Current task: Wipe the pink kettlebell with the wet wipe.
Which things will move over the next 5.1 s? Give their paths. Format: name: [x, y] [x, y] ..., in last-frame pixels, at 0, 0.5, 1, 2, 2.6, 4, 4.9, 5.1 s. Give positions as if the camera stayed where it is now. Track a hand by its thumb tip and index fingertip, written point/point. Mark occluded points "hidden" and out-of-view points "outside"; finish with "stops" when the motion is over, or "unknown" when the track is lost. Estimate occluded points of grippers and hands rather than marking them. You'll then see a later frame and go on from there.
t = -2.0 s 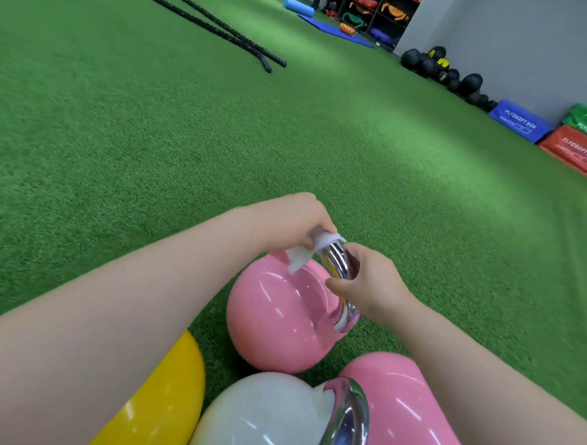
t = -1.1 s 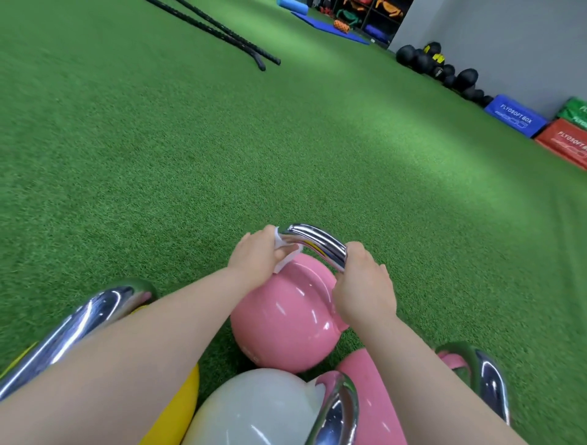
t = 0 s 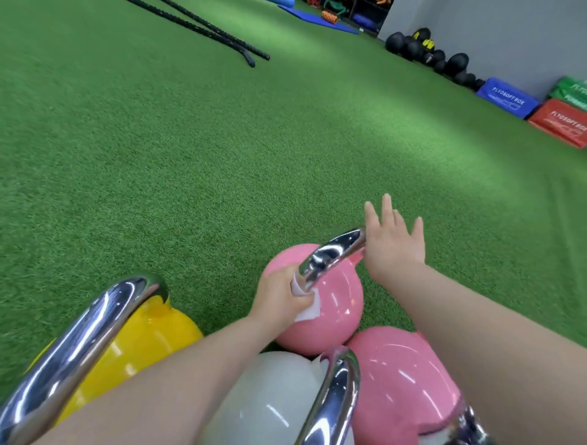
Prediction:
white wet wipe: [305, 299] [291, 338] [308, 335] hidden [340, 276] [339, 260] [339, 257] [328, 284]
pink kettlebell with chrome handle: [313, 297] [300, 296] [299, 297] [299, 298] [303, 299] [300, 297] stops
left hand: [313, 294]/[312, 287] [299, 339]/[300, 288] [327, 327]/[319, 267] [324, 315]/[317, 300] [333, 207]/[334, 235] [343, 255]/[334, 269] [344, 254]/[331, 256] [333, 288]/[323, 283]
right hand: [372, 248]/[373, 196] [339, 318]/[336, 307] [334, 314]/[333, 305] [349, 303]/[350, 292] [370, 272]/[361, 288] [344, 265]/[341, 272] [346, 263]/[342, 281] [336, 296]/[326, 312]

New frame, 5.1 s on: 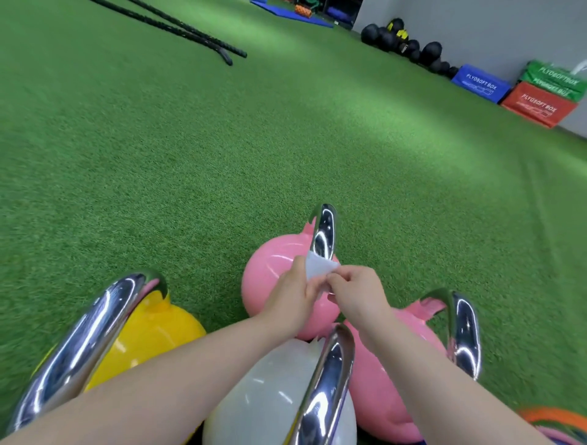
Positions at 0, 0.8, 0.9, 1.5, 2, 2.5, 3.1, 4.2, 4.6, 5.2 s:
white wet wipe: [319, 267] [333, 218] [327, 220] [343, 238] [319, 224] [270, 227] [253, 253] [289, 218] [312, 225] [276, 228]
pink kettlebell with chrome handle: [292, 285] [292, 289] [291, 289] [294, 287] [292, 288] [288, 285] [287, 285] [290, 287] [285, 289] [277, 284]
left hand: [324, 271]/[314, 268] [326, 208]/[326, 232] [293, 221]/[300, 202] [319, 229]/[318, 237] [296, 218]/[295, 228] [284, 228]/[276, 220] [274, 248]/[262, 240] [295, 214]/[289, 219] [315, 234]/[308, 212] [275, 241]/[284, 191]
right hand: [328, 278]/[319, 293] [305, 244]/[317, 243] [307, 243]/[320, 245] [344, 254]/[339, 246] [332, 261]/[322, 235] [286, 287]/[290, 253] [286, 290]/[290, 251] [293, 280]/[285, 264] [329, 242]/[322, 216] [282, 188]/[279, 184]

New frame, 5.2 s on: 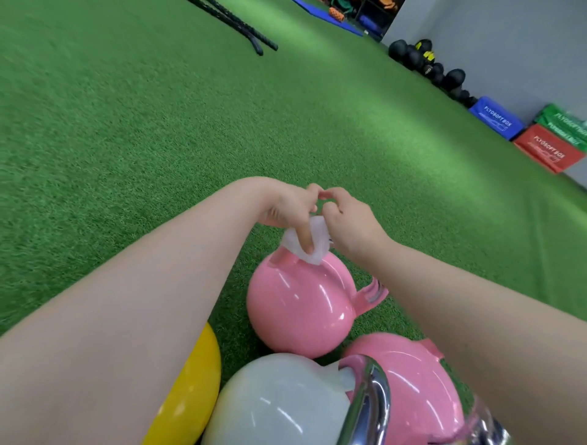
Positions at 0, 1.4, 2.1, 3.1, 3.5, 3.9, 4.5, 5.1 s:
white wet wipe: [308, 240] [336, 239] [382, 280] [361, 315] [420, 324] outside outside [480, 420]
pink kettlebell with chrome handle: [302, 301] [302, 301] [302, 302] [296, 303] [318, 309] [329, 307] stops
left hand: [307, 255]/[319, 202] [282, 204]/[307, 184] [357, 233]/[384, 232] [370, 262]/[391, 269] [422, 294]/[459, 297] [543, 444]/[533, 401] [528, 437]/[536, 441] [466, 400]/[463, 390]
right hand: [324, 200]/[318, 195] [326, 255]/[332, 250] [366, 279]/[373, 282] [351, 296]/[352, 308] [414, 304]/[406, 313] outside/[566, 409] outside/[522, 420] [500, 429]/[509, 428]

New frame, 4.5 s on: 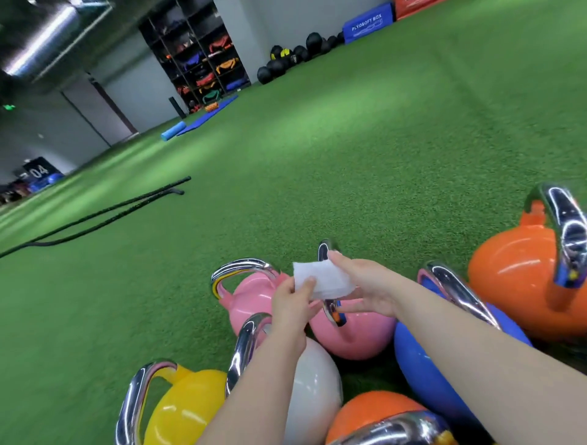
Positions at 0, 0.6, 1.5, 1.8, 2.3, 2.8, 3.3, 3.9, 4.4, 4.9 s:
white wet wipe: [322, 279] [328, 285] [320, 273] [319, 256] [322, 257] [329, 298] [339, 312] [349, 326] stops
left hand: [313, 279]/[318, 277] [310, 285]/[308, 281] [313, 277]/[297, 259] [319, 265]/[302, 246] [308, 263]/[302, 252] [304, 276]/[313, 259] [301, 300]/[327, 275] [305, 296]/[331, 274] [303, 296]/[330, 280] [304, 294]/[329, 275]
right hand: [324, 257]/[320, 271] [344, 278]/[346, 273] [305, 260]/[315, 264] [309, 238]/[307, 258] [315, 239]/[316, 260] [313, 293]/[320, 297] [325, 333]/[332, 317] [340, 339]/[340, 321] [344, 328]/[337, 312] [343, 325]/[343, 319]

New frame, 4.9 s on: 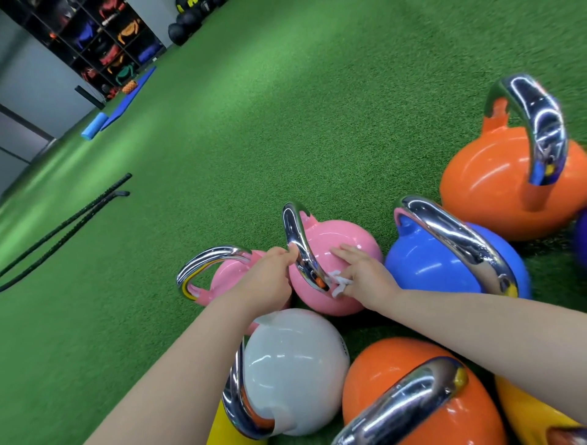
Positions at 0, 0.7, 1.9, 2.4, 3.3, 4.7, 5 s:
white wet wipe: [338, 283] [292, 246] [282, 215] [286, 219] [312, 221] [302, 239] [309, 273]
left hand: [281, 273]/[303, 243] [260, 244]/[264, 213] [293, 241]/[281, 227] [297, 238]/[285, 243] [298, 242]/[284, 242] [309, 245]/[295, 236] [323, 281]/[310, 271]
right hand: [331, 288]/[329, 282] [280, 221]/[292, 223] [282, 224]/[279, 223] [292, 221]/[292, 220] [303, 229]/[304, 226] [328, 244]/[310, 243] [305, 255]/[305, 265]

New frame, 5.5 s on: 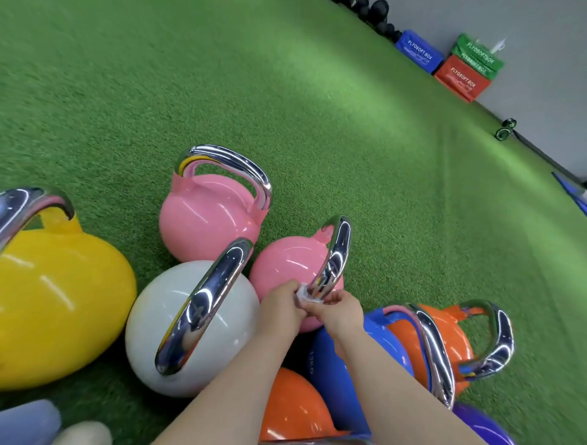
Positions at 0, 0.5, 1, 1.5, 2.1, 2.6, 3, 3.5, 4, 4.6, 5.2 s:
white wet wipe: [307, 296] [295, 296] [306, 302] [317, 297] [298, 307] [321, 291] [335, 274] [344, 247] [313, 295] [344, 257] [348, 224]
left hand: [308, 302]/[307, 301] [290, 300]/[296, 297] [313, 309]/[303, 294] [332, 304]/[321, 291] [291, 311]/[296, 296] [340, 299]/[320, 290] [355, 275]/[340, 281] [359, 253]/[335, 229] [331, 303]/[306, 284] [355, 268]/[334, 252] [361, 229]/[333, 228]
right hand: [291, 300]/[315, 300] [327, 324]/[311, 286] [330, 321]/[310, 289] [338, 320]/[314, 303] [338, 320]/[312, 293] [336, 323]/[321, 298] [336, 323]/[318, 298] [341, 320]/[314, 286] [337, 309]/[330, 288] [342, 306]/[341, 285] [314, 279]/[328, 285]

